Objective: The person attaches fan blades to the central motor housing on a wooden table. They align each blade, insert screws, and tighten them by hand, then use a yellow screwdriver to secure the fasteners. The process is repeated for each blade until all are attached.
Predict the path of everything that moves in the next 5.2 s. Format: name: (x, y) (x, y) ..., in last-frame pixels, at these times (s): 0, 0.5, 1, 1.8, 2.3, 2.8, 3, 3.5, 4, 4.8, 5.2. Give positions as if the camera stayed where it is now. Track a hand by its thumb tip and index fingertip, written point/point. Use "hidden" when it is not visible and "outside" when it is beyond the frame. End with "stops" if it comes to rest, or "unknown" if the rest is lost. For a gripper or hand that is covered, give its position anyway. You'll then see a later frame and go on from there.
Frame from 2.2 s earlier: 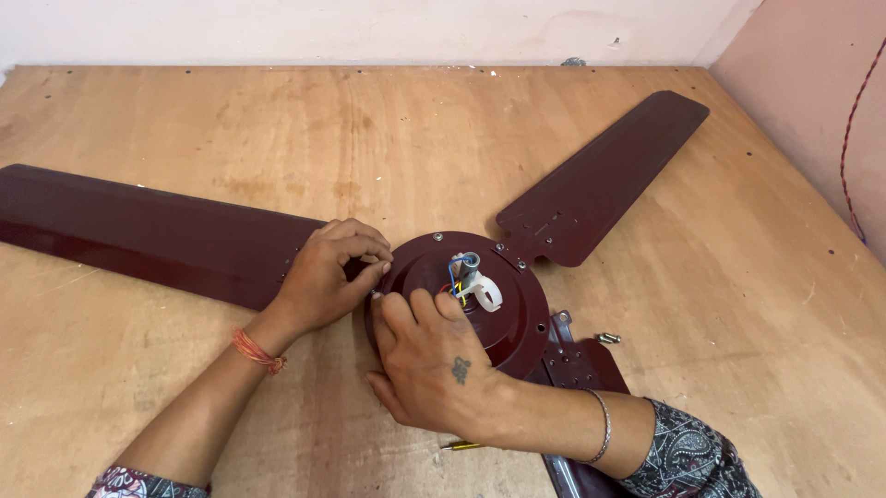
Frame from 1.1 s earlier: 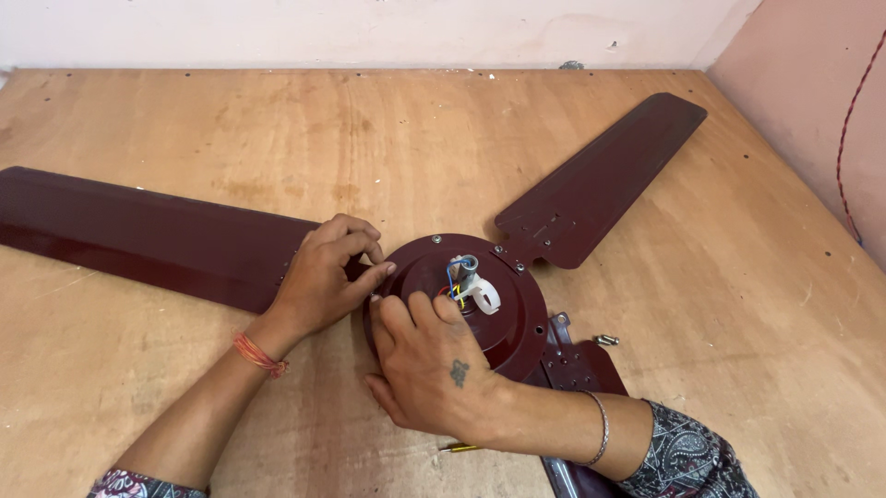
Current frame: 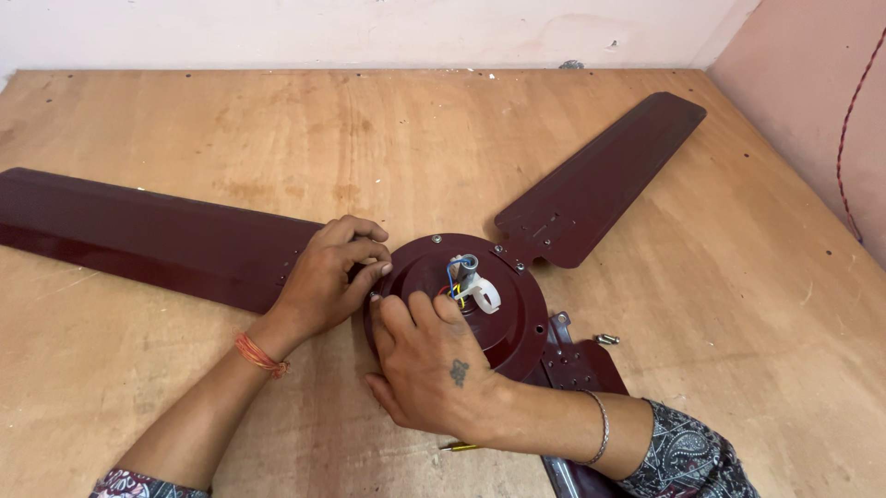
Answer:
left hand: (383, 269)/(383, 261) (391, 267)/(372, 267) (383, 270)/(383, 263) (387, 269)/(384, 259) (383, 270)/(388, 266) (386, 263)/(383, 242) (378, 255)/(375, 234) (404, 314)/(409, 298) (400, 299)/(404, 266) (370, 259)/(371, 256) (371, 261)/(370, 257)
right hand: (370, 379)/(384, 303) (370, 382)/(386, 307) (370, 381)/(386, 308) (370, 382)/(384, 305) (370, 382)/(384, 306) (401, 348)/(362, 313) (404, 318)/(370, 289) (407, 302)/(407, 239) (403, 306)/(398, 247) (386, 384)/(374, 351) (384, 389)/(372, 352)

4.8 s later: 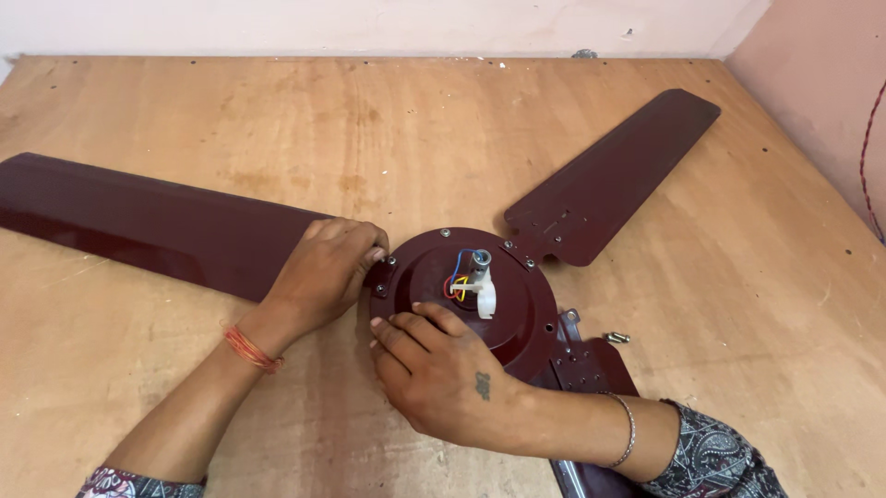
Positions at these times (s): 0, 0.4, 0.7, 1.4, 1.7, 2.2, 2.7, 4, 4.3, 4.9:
left hand: (377, 252)/(378, 250) (378, 255)/(377, 251) (379, 270)/(388, 268) (384, 279)/(387, 273) (384, 278)/(385, 273) (386, 289)/(383, 282) (390, 296)/(376, 285) (379, 296)/(386, 280) (378, 299)/(388, 285) (377, 303)/(387, 285)

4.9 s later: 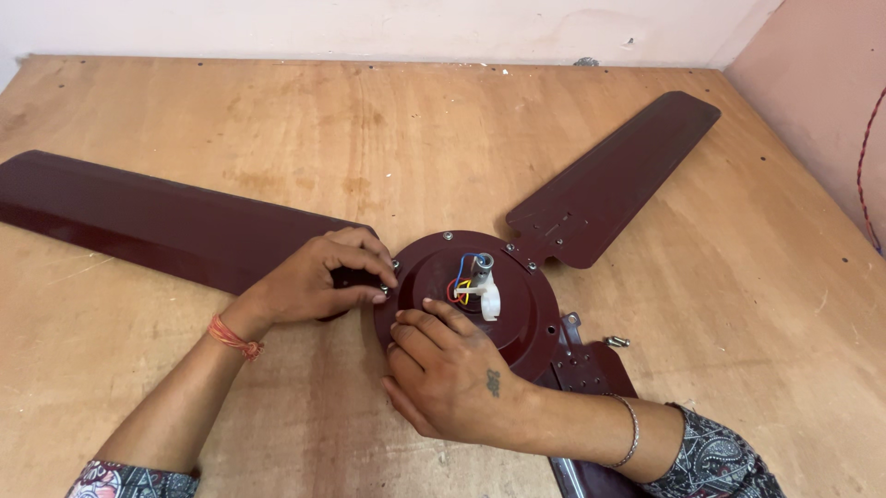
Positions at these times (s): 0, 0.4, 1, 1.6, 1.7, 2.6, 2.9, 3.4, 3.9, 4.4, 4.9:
right hand: (388, 385)/(398, 354) (390, 381)/(396, 345) (388, 387)/(391, 328) stops

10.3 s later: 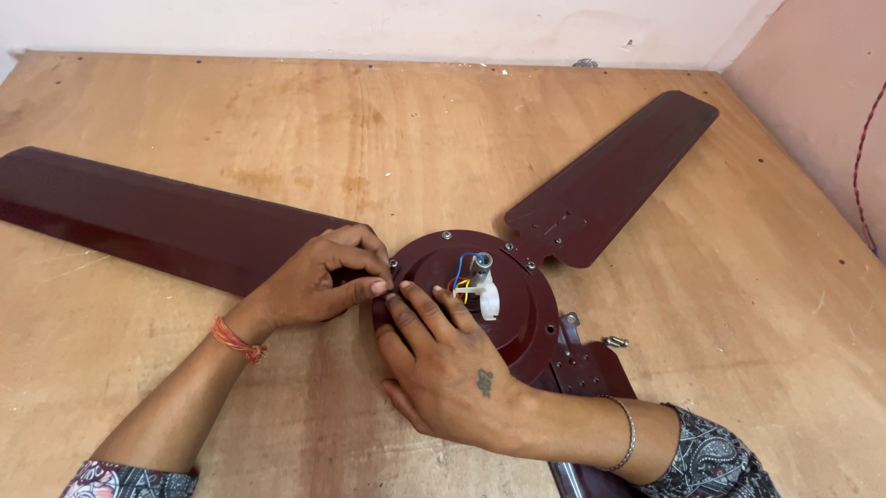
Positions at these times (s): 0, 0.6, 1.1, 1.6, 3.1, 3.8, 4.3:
right hand: (387, 386)/(390, 332) (387, 387)/(393, 333) (387, 387)/(393, 332) (387, 387)/(391, 330) (385, 400)/(394, 379) (397, 426)/(416, 424) (399, 429)/(414, 423)

